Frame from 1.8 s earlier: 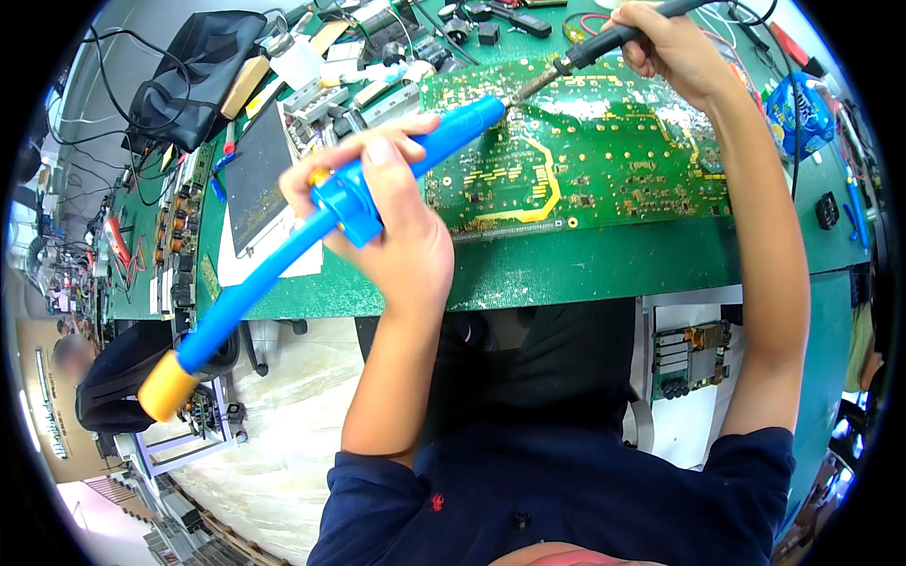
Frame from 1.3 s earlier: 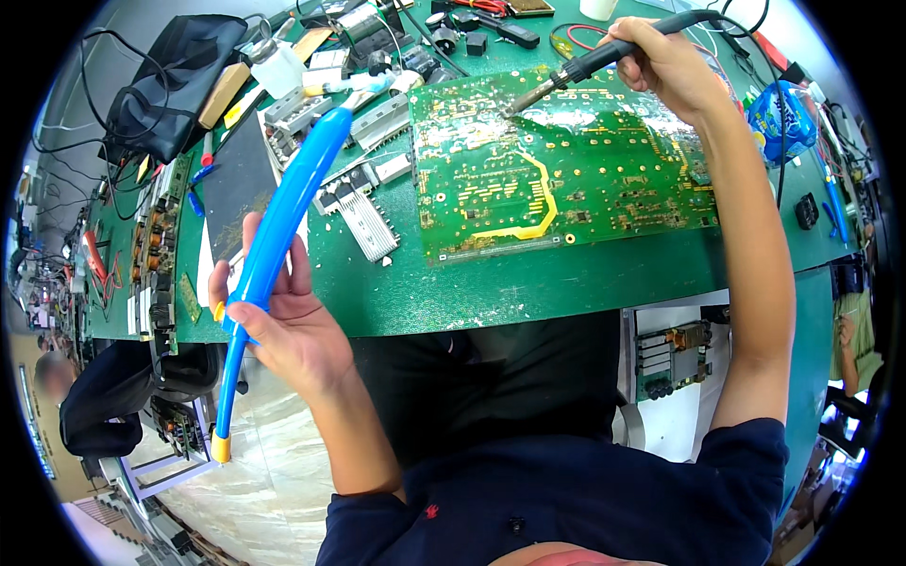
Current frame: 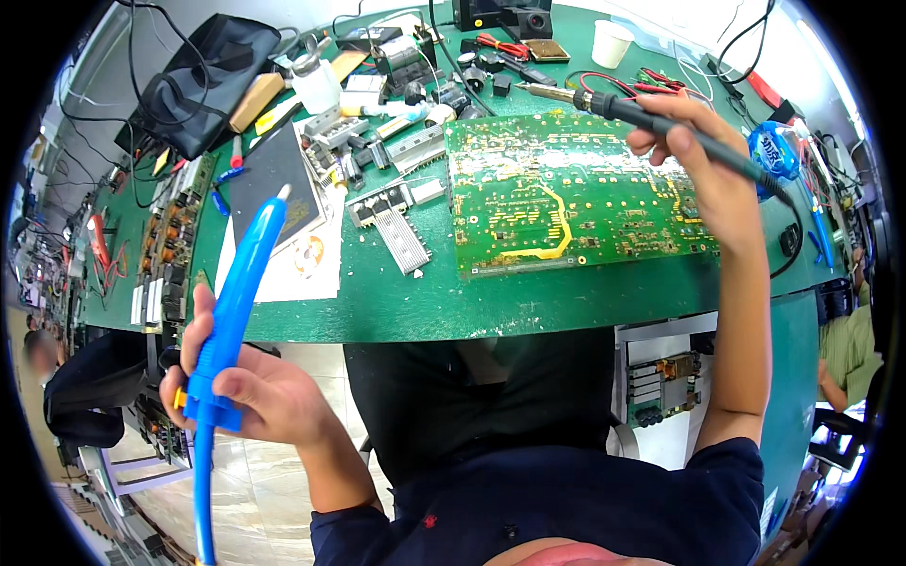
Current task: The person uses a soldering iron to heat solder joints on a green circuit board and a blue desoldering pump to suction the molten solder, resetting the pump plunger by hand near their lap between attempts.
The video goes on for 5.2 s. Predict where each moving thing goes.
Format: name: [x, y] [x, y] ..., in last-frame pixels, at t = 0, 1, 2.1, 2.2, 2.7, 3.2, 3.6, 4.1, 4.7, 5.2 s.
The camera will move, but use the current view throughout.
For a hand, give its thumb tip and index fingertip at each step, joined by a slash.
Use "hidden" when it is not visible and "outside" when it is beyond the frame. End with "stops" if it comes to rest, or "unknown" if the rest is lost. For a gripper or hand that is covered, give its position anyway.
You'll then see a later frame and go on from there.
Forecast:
blue desoldering pump: [226, 340] [446, 378] [468, 366] [462, 353] [383, 314] [373, 315] [364, 320] [363, 313] [364, 319] [367, 319]
black-handled soldering iron: [648, 122] [643, 303] [558, 334] [591, 317] [658, 108] [578, 23] [651, 51] [609, 31] [581, 10] [548, 16]
left hand: [215, 385]/[175, 357] [461, 362]/[462, 349] [500, 349]/[491, 347] [494, 344]/[485, 343] [400, 292]/[377, 296] [381, 287]/[361, 294] [374, 284]/[354, 293] [374, 280]/[353, 290] [375, 285]/[355, 298] [381, 288]/[358, 295]
right hand: [673, 127]/[639, 102] [763, 377]/[667, 284] [685, 406]/[570, 339] [687, 384]/[590, 323] [682, 95]/[656, 84] [593, 16]/[590, 19] [673, 36]/[657, 42] [623, 11]/[611, 24] [592, 2]/[584, 5] [559, 0]/[554, 13]

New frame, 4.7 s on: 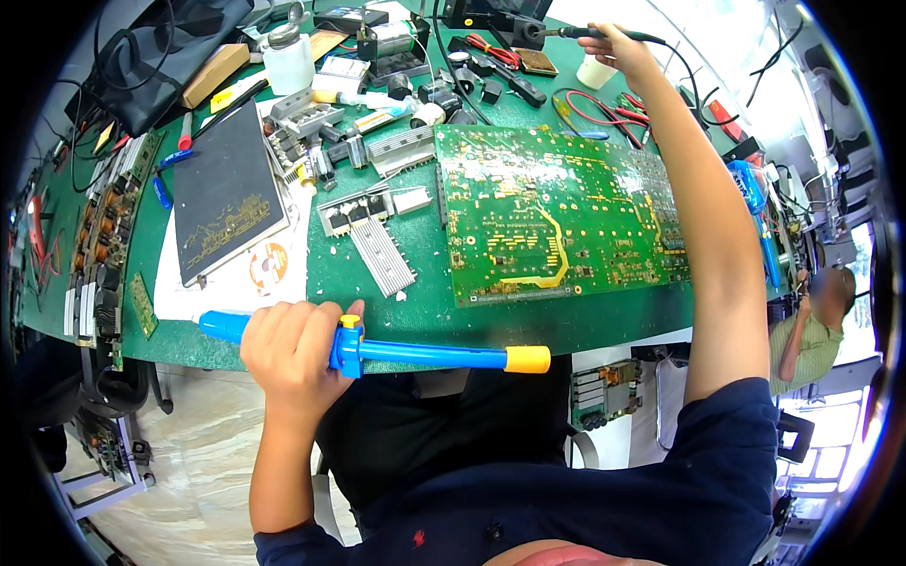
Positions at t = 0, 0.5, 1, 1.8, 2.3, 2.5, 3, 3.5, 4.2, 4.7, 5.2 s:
blue desoldering pump: [340, 345] [345, 346] [344, 338] [398, 400] [399, 387] [363, 463] [399, 493] [382, 465] [426, 493] [418, 490] [385, 463]
black-handled soldering iron: [592, 33] [554, 31] [546, 41] [546, 41] [546, 41] [546, 41] [546, 41] hidden hidden hidden hidden
left hand: [350, 306]/[330, 322] [358, 309]/[334, 318] [360, 304]/[335, 318] [437, 398]/[429, 401] [327, 480]/[212, 413] [171, 439]/[232, 385] [185, 433]/[244, 467] [263, 444]/[331, 471] [395, 493]/[403, 508] [409, 492]/[413, 505] [270, 441]/[327, 469]
right hand: [598, 25]/[586, 26] [564, 16]/[552, 27] [540, 27]/[529, 55] [508, 440]/[507, 411] [519, 433]/[520, 416] [497, 466]/[490, 448] [628, 470]/[540, 437] [601, 479]/[513, 459] [570, 536]/[521, 482] [547, 519]/[517, 469] [573, 433]/[509, 421]

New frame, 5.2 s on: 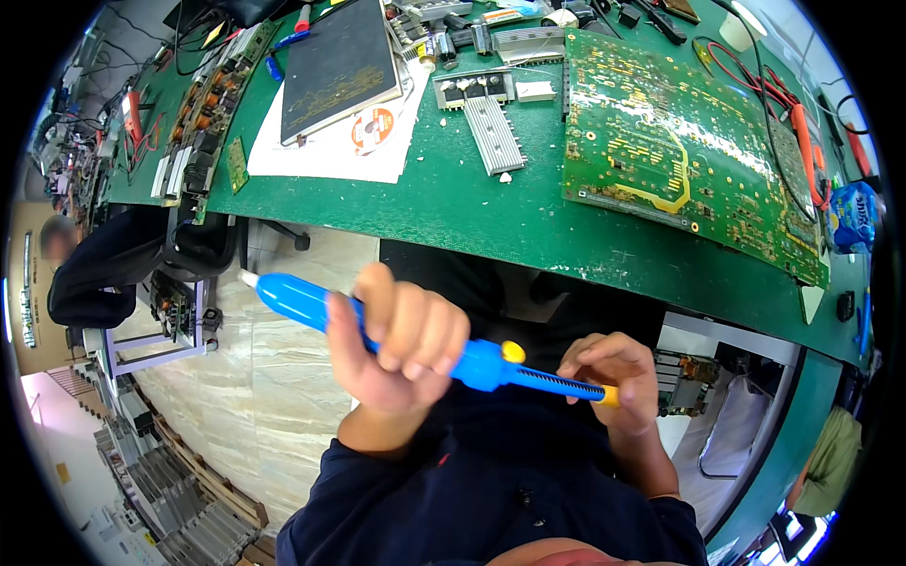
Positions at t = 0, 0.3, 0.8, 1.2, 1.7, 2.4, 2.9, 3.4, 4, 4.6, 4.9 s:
blue desoldering pump: [432, 350] [446, 353] [425, 446] [444, 432] [471, 368] [468, 337] [457, 310] [442, 297] [443, 298] [439, 307] [443, 307]
left hand: [316, 290]/[367, 336] [319, 279]/[370, 329] [345, 497]/[376, 469] [415, 436]/[425, 437] [425, 338]/[454, 365] [406, 249]/[418, 282] [437, 246]/[430, 270] [427, 239]/[420, 262] [428, 242]/[417, 268] [425, 251]/[415, 274] [432, 253]/[422, 276]
right hand: [640, 393]/[580, 356] [708, 386]/[611, 383] [684, 335]/[605, 369] [679, 367]/[574, 405] [710, 344]/[635, 374] [551, 440]/[542, 392] [461, 368]/[472, 347] [447, 342]/[454, 322] [452, 334]/[455, 326] [444, 345]/[452, 344] [446, 343]/[456, 343]

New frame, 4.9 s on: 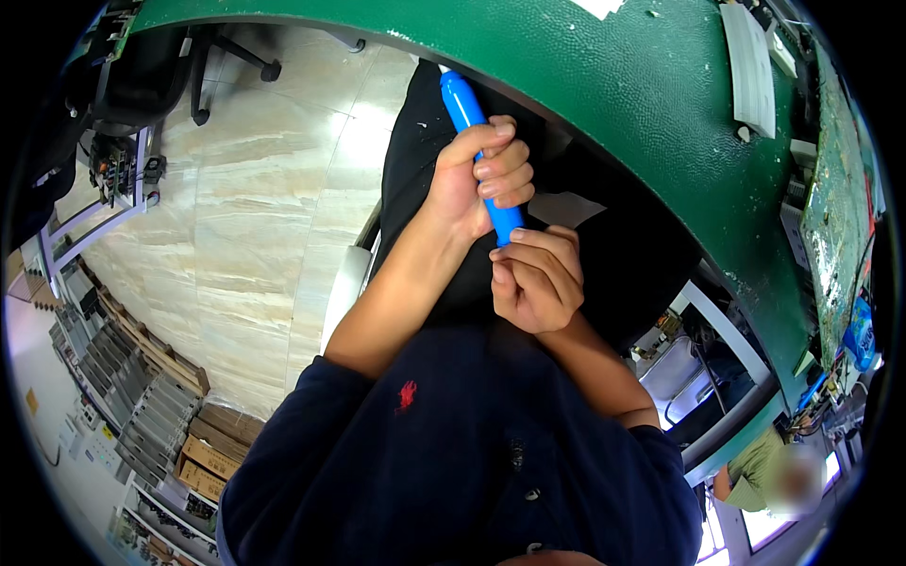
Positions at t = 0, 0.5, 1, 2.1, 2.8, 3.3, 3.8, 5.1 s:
blue desoldering pump: [501, 209] [525, 218] [545, 315] [619, 369] [614, 338] [605, 332] [602, 316] [620, 334]
left hand: [504, 127]/[479, 154] [522, 135]/[503, 169] [604, 292]/[562, 307] [626, 358]/[626, 354] [623, 328]/[628, 323] [623, 336]/[628, 322] [656, 315]/[632, 309] [636, 316]/[631, 317]
right hand: [496, 262]/[505, 262] [546, 279]/[555, 258] [624, 372]/[651, 327] [668, 401]/[692, 396] [708, 360]/[692, 373] [643, 382]/[687, 365] [678, 344]/[692, 358] [701, 353]/[693, 361]

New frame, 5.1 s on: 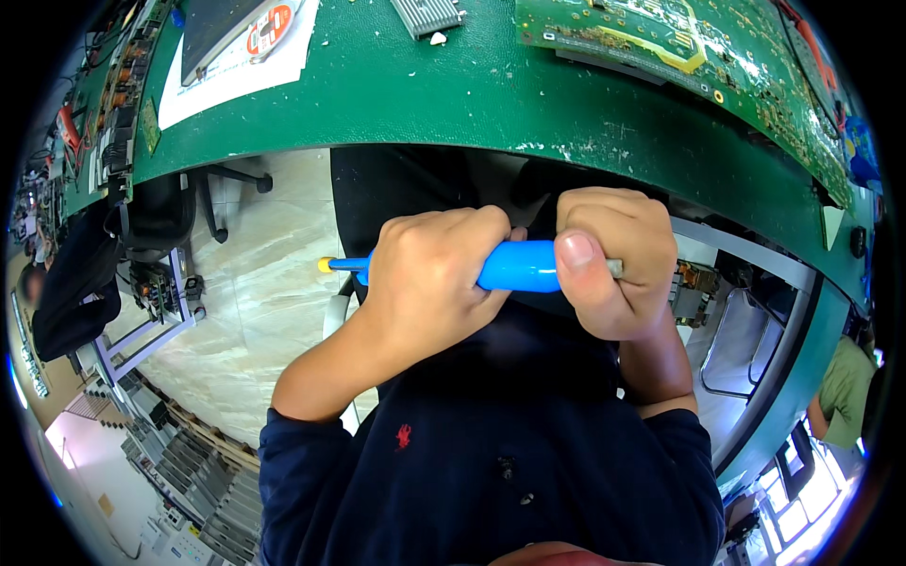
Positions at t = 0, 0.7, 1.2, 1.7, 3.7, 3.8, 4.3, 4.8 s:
blue desoldering pump: [460, 266] [482, 254] [551, 286] [615, 309] [471, 247] [475, 243] [450, 230] [447, 201]
left hand: [513, 252]/[490, 252] [524, 237]/[503, 241] [479, 306]/[474, 248] [436, 441]/[406, 287] [447, 304]/[396, 216] [440, 300]/[385, 213] [381, 270]/[307, 184] [363, 250]/[277, 161]
right hand: [540, 242]/[578, 264] [563, 235]/[591, 259] [795, 280]/[743, 293] unknown

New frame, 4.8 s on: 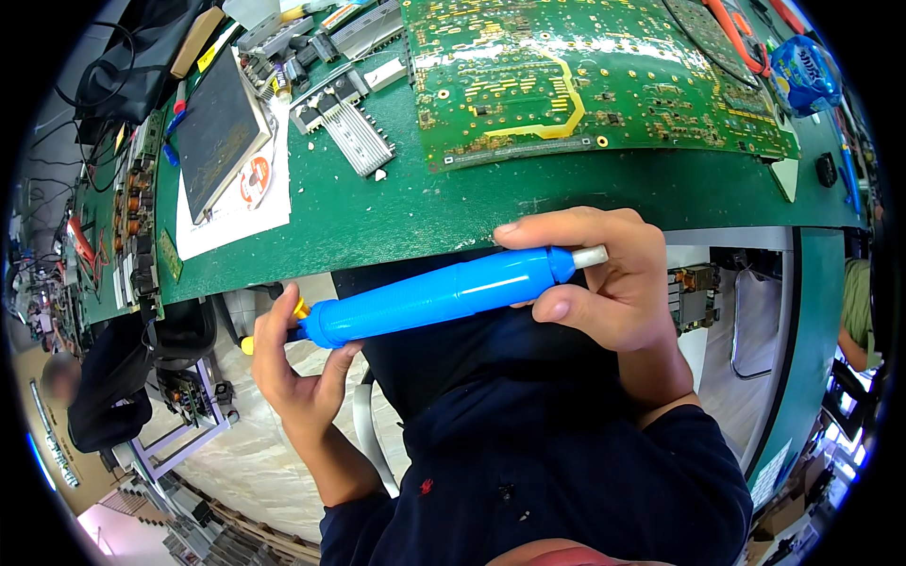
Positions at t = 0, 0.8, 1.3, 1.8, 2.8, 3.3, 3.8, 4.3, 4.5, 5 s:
blue desoldering pump: [411, 303] [400, 357] [376, 358] [391, 343] [381, 362] [328, 346] [202, 317] [155, 406] [250, 339] [344, 360]
left hand: [367, 345]/[287, 289] [423, 337]/[396, 338] [420, 325]/[380, 330] [385, 328]/[367, 328] [420, 446]/[376, 396] [281, 408]/[243, 282] [175, 401]/[150, 332] [151, 435]/[123, 350] [275, 333]/[236, 303] [386, 312]/[356, 307]
right hand: [524, 318]/[506, 233] [444, 386]/[434, 351] [393, 407]/[385, 381] [461, 369]/[469, 333] [503, 339]/[476, 315] [652, 300]/[565, 222] outside [530, 71]/[504, 39] [568, 350]/outside [531, 430]/[393, 278]

